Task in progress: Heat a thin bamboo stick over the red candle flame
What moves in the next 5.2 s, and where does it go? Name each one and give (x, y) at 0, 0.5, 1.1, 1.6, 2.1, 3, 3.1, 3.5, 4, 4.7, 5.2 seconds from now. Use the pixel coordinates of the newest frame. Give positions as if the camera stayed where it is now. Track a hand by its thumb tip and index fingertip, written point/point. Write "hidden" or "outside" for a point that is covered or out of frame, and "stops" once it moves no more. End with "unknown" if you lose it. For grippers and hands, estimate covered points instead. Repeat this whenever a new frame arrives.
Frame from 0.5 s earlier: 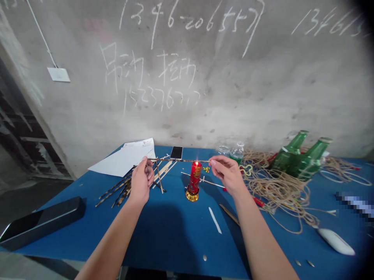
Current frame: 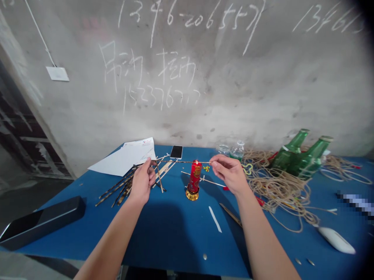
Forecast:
thin scorch-marked bamboo stick: (179, 161) (181, 163) (180, 160) (177, 160) (174, 159) (172, 159) stops
left hand: (153, 157)/(155, 165) (156, 159)/(157, 166) (152, 157)/(156, 165) (148, 159)/(152, 164) (151, 157)/(155, 161) (151, 156)/(154, 158) stops
right hand: (212, 163)/(210, 163) (214, 164)/(213, 163) (212, 161)/(209, 158) (208, 164)/(206, 162) (206, 164)/(204, 163) (203, 164)/(201, 162) (203, 164)/(201, 163) (203, 164)/(201, 162) (206, 161)/(202, 160) stops

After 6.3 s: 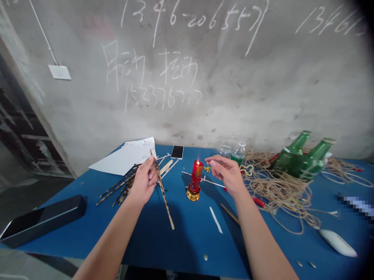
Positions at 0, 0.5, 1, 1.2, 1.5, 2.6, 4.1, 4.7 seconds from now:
thin scorch-marked bamboo stick: (162, 189) (167, 194) (171, 179) (170, 168) (171, 158) (172, 156) (174, 150) (172, 150)
left hand: (155, 156)/(156, 163) (164, 161)/(162, 168) (157, 156)/(154, 164) (154, 148)/(153, 155) (156, 140)/(155, 147) (153, 142)/(157, 145) (157, 141)/(162, 146) (181, 151)/(183, 152)
right hand: (210, 162)/(206, 161) (210, 161)/(206, 162) (211, 160)/(206, 161) (213, 159)/(207, 160) (213, 159)/(208, 159) (219, 157)/(215, 161) (207, 169)/(204, 163) (207, 170)/(206, 163)

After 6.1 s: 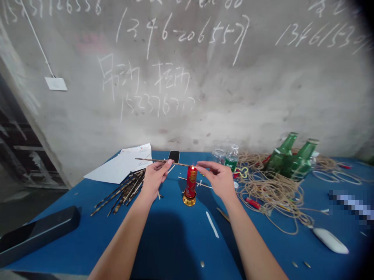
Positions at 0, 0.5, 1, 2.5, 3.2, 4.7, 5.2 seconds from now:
thin scorch-marked bamboo stick: (167, 162) (167, 162) (166, 162) (166, 162) (166, 163) (177, 160) (189, 162)
left hand: (173, 160)/(173, 162) (172, 160)/(173, 162) (172, 159)/(173, 163) (171, 159)/(172, 164) (171, 159)/(165, 170) (163, 155)/(164, 157) (167, 157)/(168, 160)
right hand: (198, 167)/(198, 164) (199, 167)/(197, 164) (198, 166)/(197, 164) (209, 160)/(208, 159) (208, 162)/(207, 160) (207, 164)/(206, 162) (218, 159)/(217, 158)

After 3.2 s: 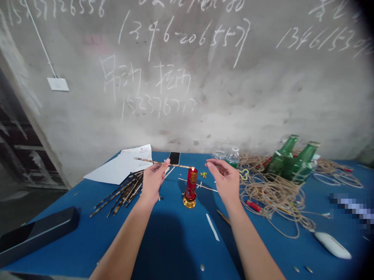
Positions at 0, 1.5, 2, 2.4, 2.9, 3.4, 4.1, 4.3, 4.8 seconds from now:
thin scorch-marked bamboo stick: (167, 164) (177, 161) (190, 164) (195, 165) (195, 166) (195, 168) stops
left hand: (171, 161)/(165, 171) (164, 156)/(165, 158) (168, 159)/(168, 161) (176, 163)/(176, 163) (177, 164)/(178, 164) (179, 165)/(179, 165) (180, 166)/(180, 167) stops
right hand: (209, 163)/(207, 162) (208, 166)/(207, 164) (218, 161)/(218, 160) (225, 159)/(222, 159) (223, 160)/(220, 160) (221, 160)/(218, 161) (221, 160)/(219, 161) (222, 161)/(222, 158) (225, 159)/(226, 158)

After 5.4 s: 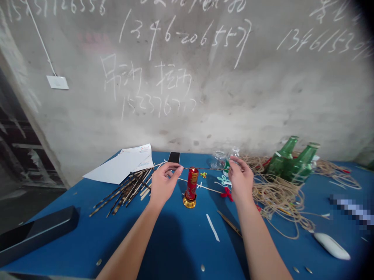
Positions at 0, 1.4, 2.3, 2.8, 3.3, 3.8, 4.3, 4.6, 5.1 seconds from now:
thin scorch-marked bamboo stick: (198, 168) (183, 166) (183, 165) (182, 164) (182, 164) (181, 164) (181, 165) (181, 165) (184, 167)
left hand: (183, 167)/(181, 168) (168, 159)/(166, 161) stops
right hand: (229, 159)/(230, 158) (215, 159)/(207, 163) (219, 158)/(209, 165) (220, 161)/(216, 163) (217, 160)/(210, 165) (214, 159)/(207, 171) (215, 159)/(207, 170) (215, 159)/(208, 171) (215, 160)/(211, 174)

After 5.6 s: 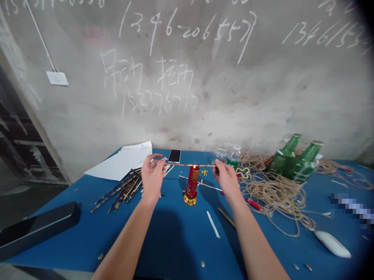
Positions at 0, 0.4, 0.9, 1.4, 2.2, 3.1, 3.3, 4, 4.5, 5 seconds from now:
thin scorch-marked bamboo stick: (185, 165) (185, 165) (183, 164) (180, 164) (192, 165) (190, 163) (190, 164) (190, 165) (193, 166) (195, 166)
left hand: (167, 158)/(163, 157) (166, 161)/(162, 157) (164, 160)/(160, 158) (161, 158)/(158, 158) (174, 161)/(169, 160) (171, 161)/(166, 159) (170, 162)/(166, 158) (171, 166)/(167, 159) (176, 165)/(172, 160) (178, 165)/(173, 161)
right hand: (215, 158)/(215, 172) (214, 162)/(215, 172) (212, 161)/(211, 172) (209, 163)/(209, 173) (221, 160)/(221, 168) (220, 158)/(218, 163) (220, 160)/(219, 159) (220, 162)/(218, 160) (222, 162)/(220, 161) (225, 158)/(225, 158)

